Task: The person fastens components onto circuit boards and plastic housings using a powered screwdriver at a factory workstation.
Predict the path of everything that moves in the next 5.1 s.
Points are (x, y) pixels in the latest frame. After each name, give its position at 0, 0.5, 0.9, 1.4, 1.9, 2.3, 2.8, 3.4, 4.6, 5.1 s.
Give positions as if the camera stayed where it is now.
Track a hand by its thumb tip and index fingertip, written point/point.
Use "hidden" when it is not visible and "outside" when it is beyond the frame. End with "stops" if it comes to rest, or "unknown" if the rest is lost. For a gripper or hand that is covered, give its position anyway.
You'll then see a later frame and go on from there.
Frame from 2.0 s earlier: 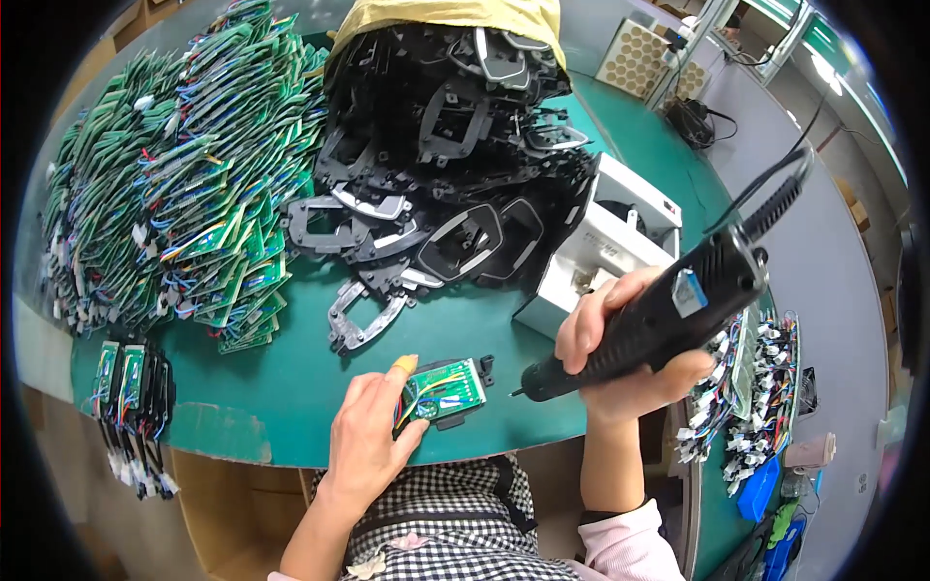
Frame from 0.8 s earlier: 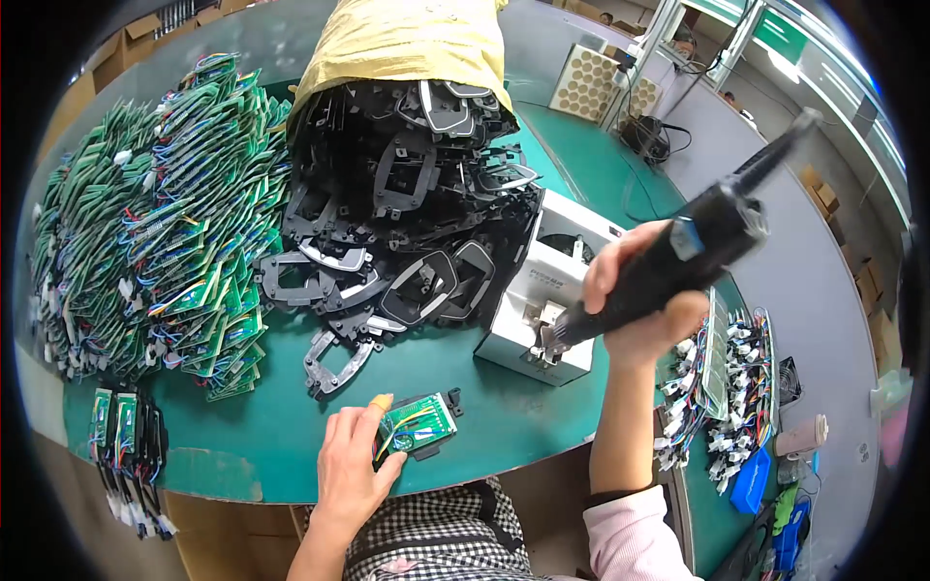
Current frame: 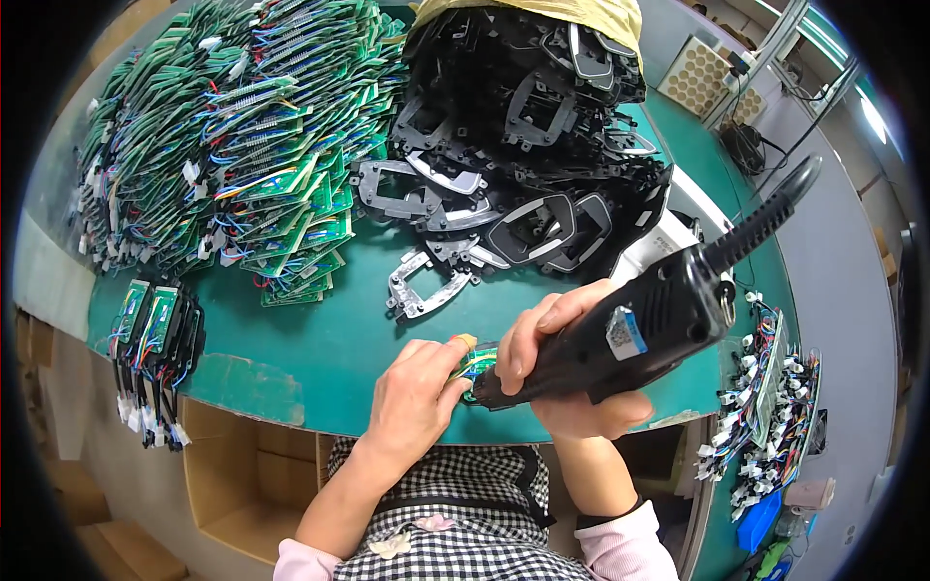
black electric screwdriver: (610, 341) (542, 438) (489, 468) (427, 467) (805, 302) (737, 301) (659, 286) (670, 299) (669, 309) (628, 281)
green circuit board in black housing: (478, 362) (473, 350) (488, 355) (509, 363) (500, 369) (506, 366) (499, 371) (507, 375) (498, 373) (513, 380)
left hand: (464, 382)/(470, 344) (465, 375)/(470, 340) (470, 375)/(469, 347) (469, 395)/(467, 342) (462, 382)/(461, 349) (471, 392)/(462, 351) (480, 396)/(465, 339) (483, 394)/(473, 354) (492, 387)/(475, 357) (482, 410)/(481, 382)
right hand: (660, 420)/(545, 307) (465, 445)/(466, 409) (515, 549)/(439, 430) (508, 525)/(416, 429) (810, 368)/(742, 274) (804, 351)/(711, 271) (731, 360)/(608, 249) (761, 387)/(660, 247) (769, 385)/(666, 263) (700, 342)/(578, 253)

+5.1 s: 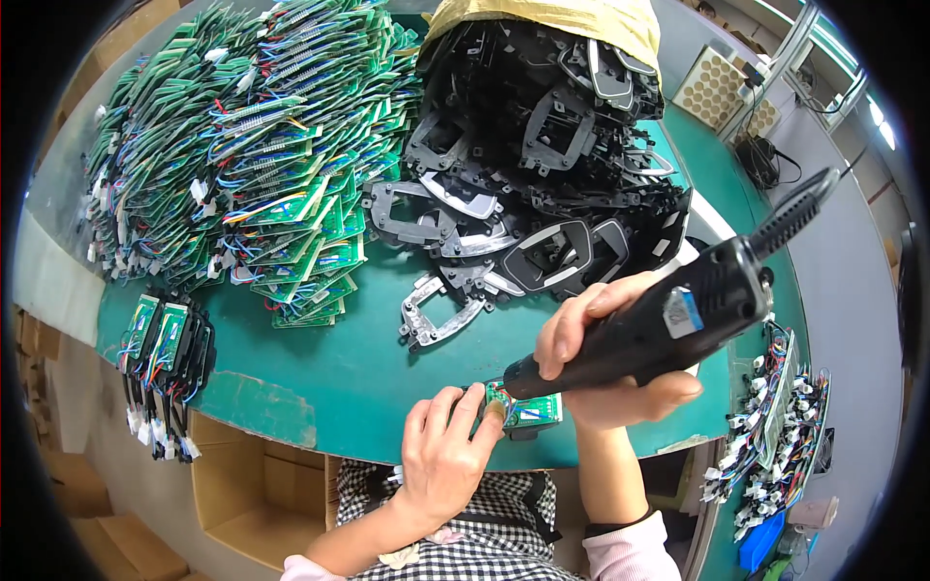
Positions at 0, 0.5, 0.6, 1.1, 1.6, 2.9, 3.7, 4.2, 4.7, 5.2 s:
black electric screwdriver: (647, 331) (615, 356) (618, 366) (605, 343) (601, 352) (796, 400) hidden hidden hidden hidden
green circuit board in black housing: (525, 408) (522, 417) (523, 421) (524, 414) (524, 418) (171, 345) (188, 313) (173, 341) (186, 344) (160, 344)
stack of assembled circuit boards: (141, 327) (141, 327) (141, 327) (141, 327) (141, 327) (141, 327) (141, 327) (125, 332) (126, 327) (110, 331)
stack of assembled circuit boards: (179, 337) (179, 337) (179, 337) (179, 337) (179, 337) (179, 337) (179, 337) (183, 364) (191, 363) (166, 362)
left hand: (493, 436)/(493, 410) (491, 430)/(494, 412) (493, 430)/(495, 412) (489, 431)/(496, 410) (490, 432)/(496, 412) (201, 394)/(166, 363) (194, 357)/(170, 334) (189, 379)/(151, 345) (192, 390)/(157, 345) (165, 388)/(136, 347)
right hand: (713, 399)/(597, 296) (664, 459)/(551, 336) (601, 454)/(537, 351) (640, 440)/(526, 325) (635, 449)/(527, 337) (765, 374)/(741, 360) (701, 392)/(711, 370) (209, 383)/(173, 337) (227, 396)/(189, 338) (194, 389)/(162, 337)

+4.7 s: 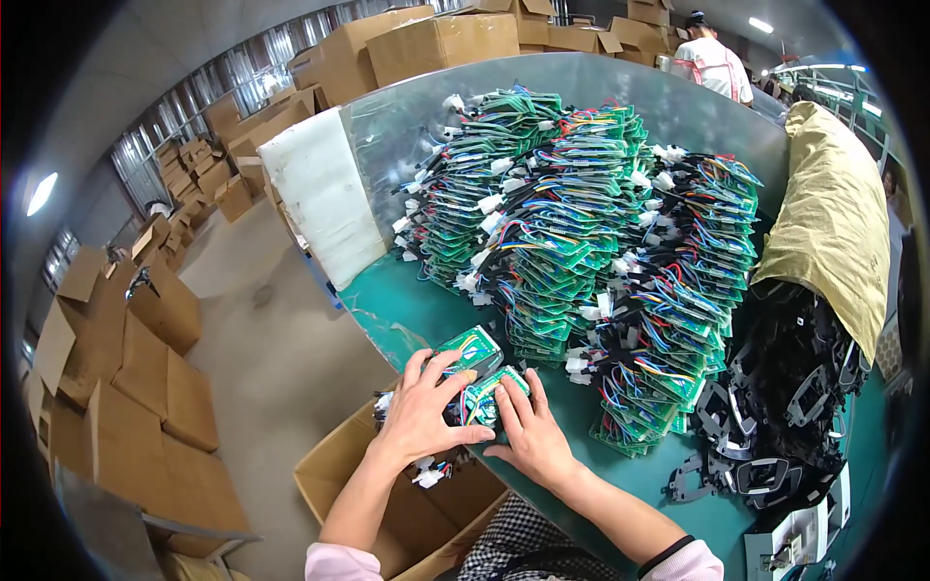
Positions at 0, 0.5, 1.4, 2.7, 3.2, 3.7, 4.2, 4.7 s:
green circuit board in black housing: (497, 395) (450, 367) (368, 278) (386, 277) (397, 269) (391, 273) (384, 277) (378, 281)
stack of assembled circuit boards: (468, 354) (423, 329) (359, 256) (370, 259) (376, 251) (370, 253) (363, 254) (357, 256)
stack of assembled circuit boards: (494, 413) (447, 385) (364, 293) (376, 288) (389, 278) (383, 282) (377, 285) (369, 289)
left hand: (489, 436)/(468, 377) (438, 405)/(429, 354) (365, 302)/(360, 258) (367, 278)/(367, 259) (365, 270)/(366, 259) unknown
right hand: (494, 448)/(501, 391) (451, 416)/(459, 364) (371, 315)/(371, 268) (387, 312)/(370, 291) (380, 308)/(368, 289) (352, 290)/(350, 284) (339, 293)/(343, 282) (417, 312)/(405, 288)

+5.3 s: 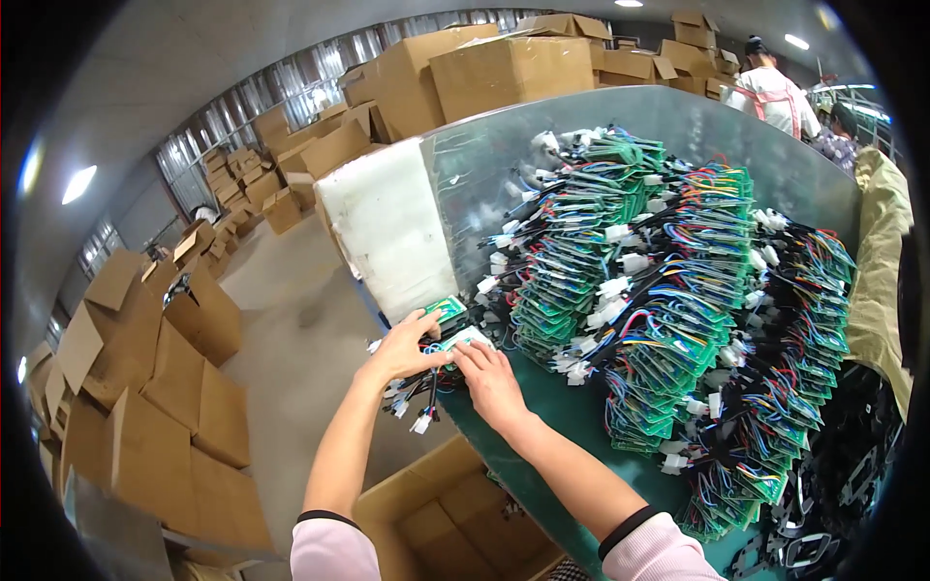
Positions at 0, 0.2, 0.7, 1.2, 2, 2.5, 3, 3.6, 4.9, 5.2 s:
green circuit board in black housing: (465, 343) (475, 337) (482, 352) stops
stack of assembled circuit boards: (459, 366) (464, 359) (479, 369) stops
black plastic housing frame: (723, 548) (723, 548) (723, 548) (729, 541) outside outside outside outside outside outside
left hand: (451, 358)/(443, 321) (453, 351)/(445, 322) (429, 327)/(433, 291) (723, 570)/(741, 569) outside (801, 533)/(812, 504) (775, 405)/(774, 377) outside outside outside
right hand: (477, 376)/(459, 351) (474, 379)/(460, 351) outside unknown

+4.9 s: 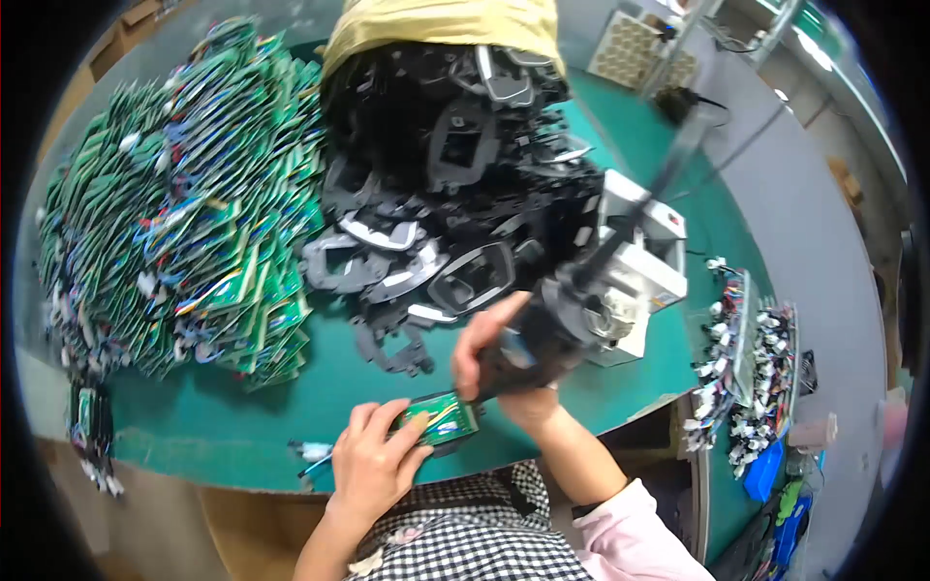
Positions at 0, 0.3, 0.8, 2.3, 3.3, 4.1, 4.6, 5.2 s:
black electric screwdriver: (533, 340) (746, 284) (626, 365) (696, 298) (579, 415) (512, 448) (738, 282) (718, 281)
black plastic housing frame: (445, 431) (482, 423) (481, 423) (479, 421) (470, 416) (477, 422) stops
green circuit board with wires: (439, 418) (475, 410) (473, 409) (470, 406) (469, 403) (473, 408) stops
left hand: (431, 450)/(430, 419) (456, 445)/(447, 417) (449, 443)/(446, 417) (447, 437)/(448, 417) (443, 437)/(454, 413) (437, 435)/(448, 415) (448, 445)/(453, 419) (446, 448)/(449, 424)
right hand: (549, 398)/(488, 323) (766, 323)/(703, 239) (663, 414)/(589, 336) (744, 347)/(655, 274) (623, 489)/(535, 383) (507, 521)/(458, 432) (771, 330)/(709, 249) (767, 316)/(688, 253)

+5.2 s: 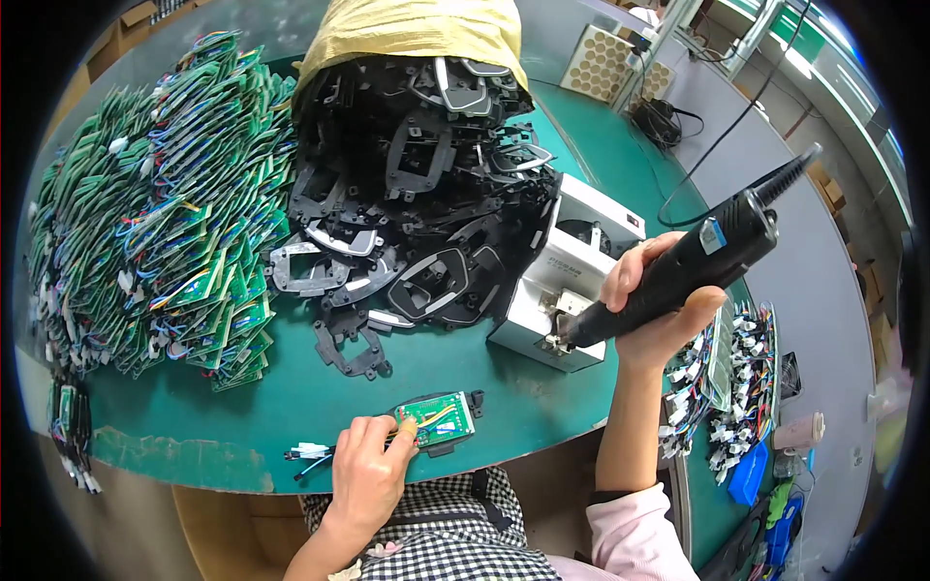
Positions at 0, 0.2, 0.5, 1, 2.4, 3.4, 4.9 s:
black electric screwdriver: (676, 273) (602, 320) (474, 346) (444, 356) (661, 372) (653, 364) (706, 268)
green circuit board with wires: (436, 418) (441, 417) (441, 424) (441, 428) (67, 384) hidden hidden
black plastic housing frame: (352, 346) (352, 346) (352, 346) (352, 346) (352, 346) (367, 351) (427, 406)
left hand: (409, 455)/(412, 430) (416, 449)/(415, 426) (418, 449)/(413, 426) (425, 451)/(426, 430) (60, 398)/(57, 388) (415, 389)/(426, 366) (63, 348)/(59, 294)
right hand: (730, 304)/(644, 249) (680, 363)/(564, 290) (498, 411)/(433, 323) (420, 386)/(397, 368) (720, 342)/(675, 305) (720, 371)/(655, 338) (748, 315)/(672, 236)

